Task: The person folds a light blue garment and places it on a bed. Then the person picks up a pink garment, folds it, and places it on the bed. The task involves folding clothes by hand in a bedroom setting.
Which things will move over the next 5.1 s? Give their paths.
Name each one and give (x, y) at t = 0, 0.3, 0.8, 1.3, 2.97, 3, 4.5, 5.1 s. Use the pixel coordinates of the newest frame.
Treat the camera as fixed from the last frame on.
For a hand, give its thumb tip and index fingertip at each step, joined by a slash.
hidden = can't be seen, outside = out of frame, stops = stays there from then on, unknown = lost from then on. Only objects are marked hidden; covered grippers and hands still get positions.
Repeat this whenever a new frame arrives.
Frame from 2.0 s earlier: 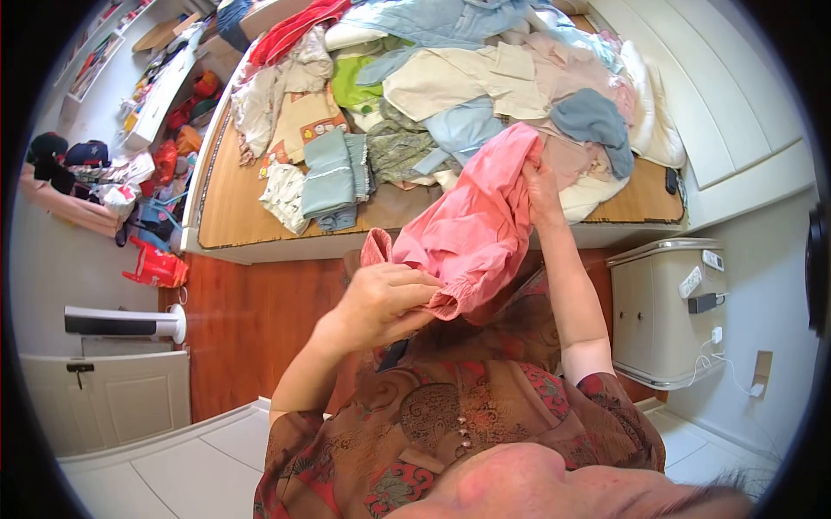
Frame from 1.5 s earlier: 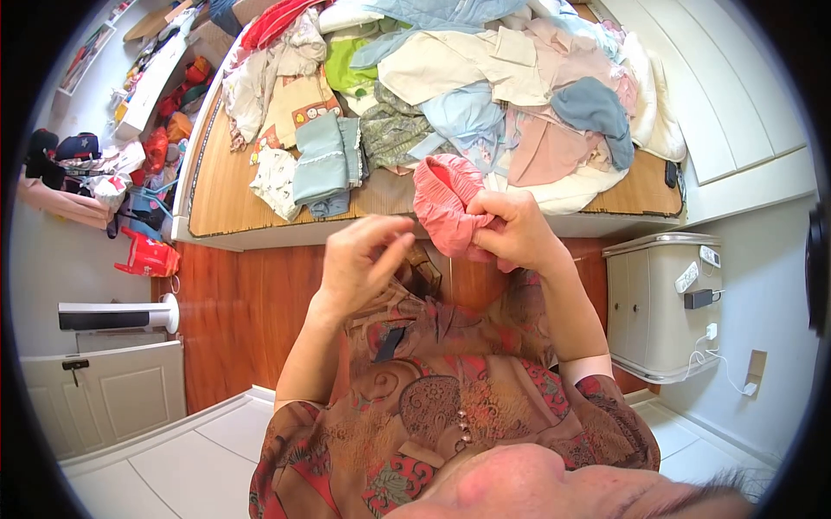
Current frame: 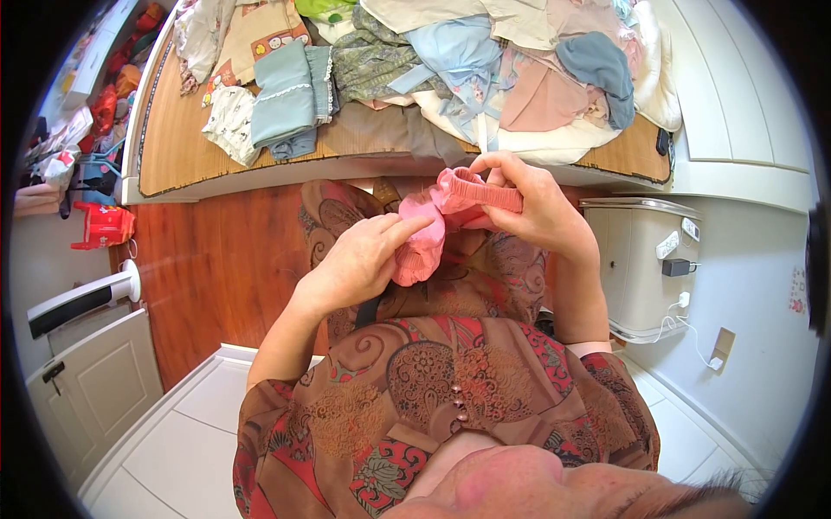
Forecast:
pink pants: (435, 218) (452, 212) (452, 191) (457, 199) (437, 261) (441, 261) (450, 206) (447, 211)
left hand: (392, 253)/(426, 220) (378, 232)/(398, 214) (339, 220)/(344, 180) (399, 218)/(402, 190) (434, 256)/(453, 215) (431, 251)/(449, 216) (426, 224)/(434, 188) (418, 236)/(431, 227)
right hand: (492, 206)/(475, 174) (512, 181)/(513, 166) (564, 149)/(568, 136) (536, 160)/(532, 155) (463, 261)/(451, 245) (463, 259)/(450, 240) (491, 232)/(480, 177) (477, 231)/(458, 175)

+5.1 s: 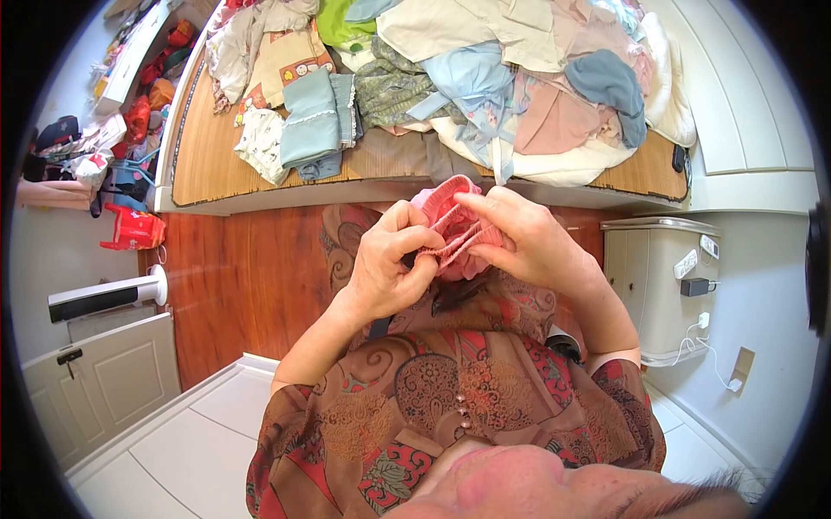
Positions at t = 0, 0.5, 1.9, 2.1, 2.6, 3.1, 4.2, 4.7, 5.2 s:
pink pants: (452, 228) (445, 230) (510, 181) (505, 178) (459, 305) (454, 299) (462, 264) (448, 198) (453, 214)
left hand: (426, 252)/(437, 244) (422, 257)/(433, 244) (411, 224)/(408, 185) (431, 236)/(414, 158) (432, 378)/(426, 368) (442, 367)/(422, 358) (399, 253)/(424, 246) (376, 165)/(406, 159) (426, 234)/(420, 204)
right hand: (480, 248)/(461, 195) (476, 253)/(481, 240) (532, 176)/(534, 166) (534, 200)/(527, 184) (514, 389)/(488, 375) (491, 340)/(464, 304) (520, 247)/(497, 234) (512, 178)/(501, 163) (497, 217)/(481, 185)

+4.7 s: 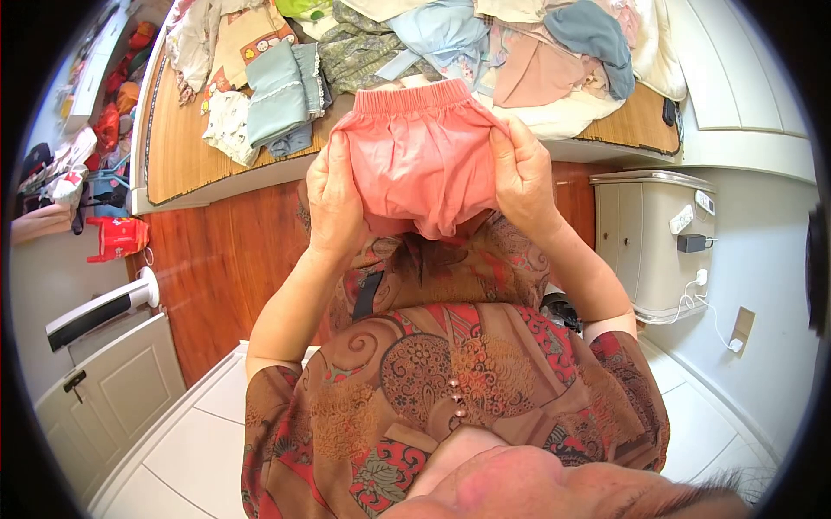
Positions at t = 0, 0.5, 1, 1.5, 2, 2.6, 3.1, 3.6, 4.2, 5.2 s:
pink pants: (421, 158) (429, 175) (423, 153) (424, 159) (436, 156) (429, 173) (427, 196) (421, 190) (417, 196) (426, 176)
left hand: (338, 131)/(372, 121) (402, 199)/(393, 168) (353, 148)/(367, 142) (379, 134)/(390, 116) (396, 183)/(391, 145) (396, 183)/(391, 177) (386, 173)/(403, 168) (376, 176)/(391, 173) (371, 182)/(385, 168) (348, 174)/(368, 163)
right hand: (491, 131)/(477, 116) (478, 175)/(458, 142) (493, 141)/(480, 127) (453, 175)/(461, 115) (489, 163)/(478, 105) (460, 177)/(457, 152) (469, 187)/(469, 188) (471, 193)/(469, 192) (467, 206)/(462, 205) (507, 156)/(500, 157)

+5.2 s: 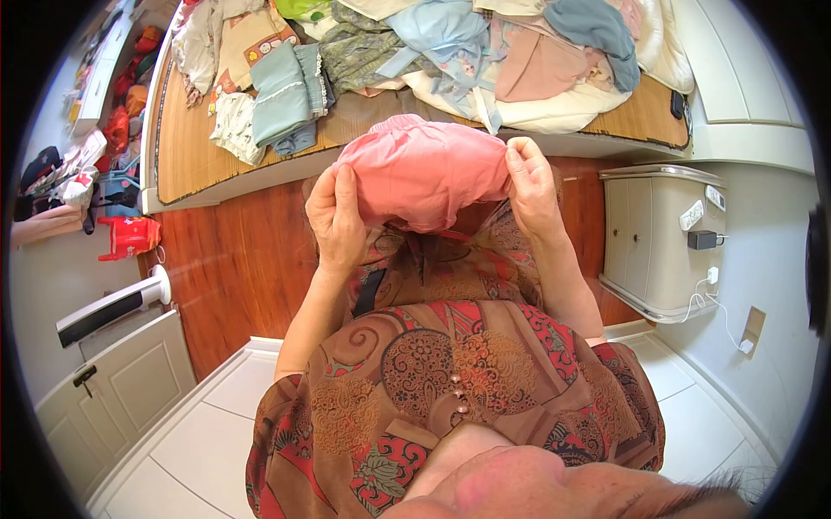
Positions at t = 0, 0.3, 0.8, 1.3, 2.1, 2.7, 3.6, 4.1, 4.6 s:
pink pants: (422, 171) (430, 175) (435, 158) (442, 189) (446, 193) (432, 264) (439, 245) (434, 200) (453, 192)
left hand: (343, 171)/(364, 160) (338, 158)/(365, 146) (371, 152)/(372, 130) (365, 170)/(364, 139) (361, 208)/(372, 172) (360, 292)/(374, 277) (360, 281)/(398, 254) (381, 201)/(392, 206) (348, 179)/(381, 186)
right hand: (506, 150)/(499, 151) (521, 145)/(513, 143) (521, 138)/(511, 118) (529, 153)/(525, 156) (532, 152)/(529, 150) (511, 292)/(481, 273) (473, 255)/(455, 249) (483, 200)/(470, 184) (546, 190)/(524, 173)

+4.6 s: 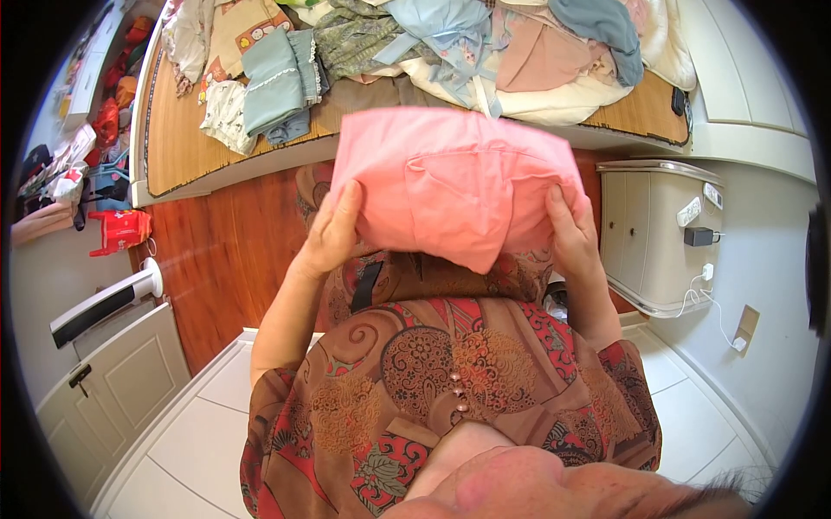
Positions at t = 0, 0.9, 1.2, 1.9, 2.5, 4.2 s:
pink pants: (454, 186) (449, 221) (469, 156) (434, 194) (437, 185) (506, 190)
left hand: (345, 171)/(379, 177) (354, 179)/(389, 188) (346, 166)/(369, 168) (346, 140)/(380, 152) (333, 143)/(367, 143) (474, 169)/(466, 151)
right hand: (550, 186)/(527, 167) (479, 241)/(457, 222) (517, 151)/(500, 138) (540, 195)/(480, 168) (517, 135)/(499, 136) (537, 210)/(551, 174)

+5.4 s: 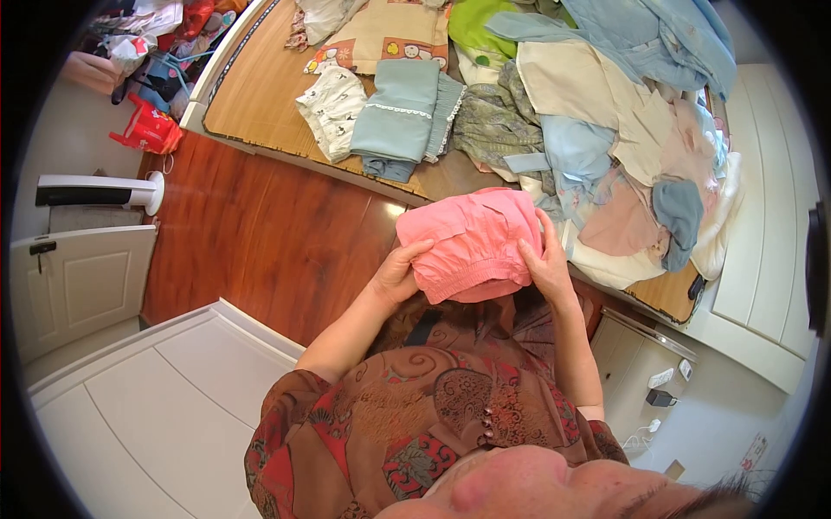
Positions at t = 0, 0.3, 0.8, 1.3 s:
pink pants: (470, 243) (449, 236) (349, 117) (336, 99)
left hand: (431, 240)/(449, 229) (410, 235)/(426, 224) (320, 136)/(331, 123) (450, 198)/(457, 199)
right hand: (521, 241)/(537, 210) (503, 235)/(516, 211) (490, 248)/(493, 229) (536, 240)/(537, 228)

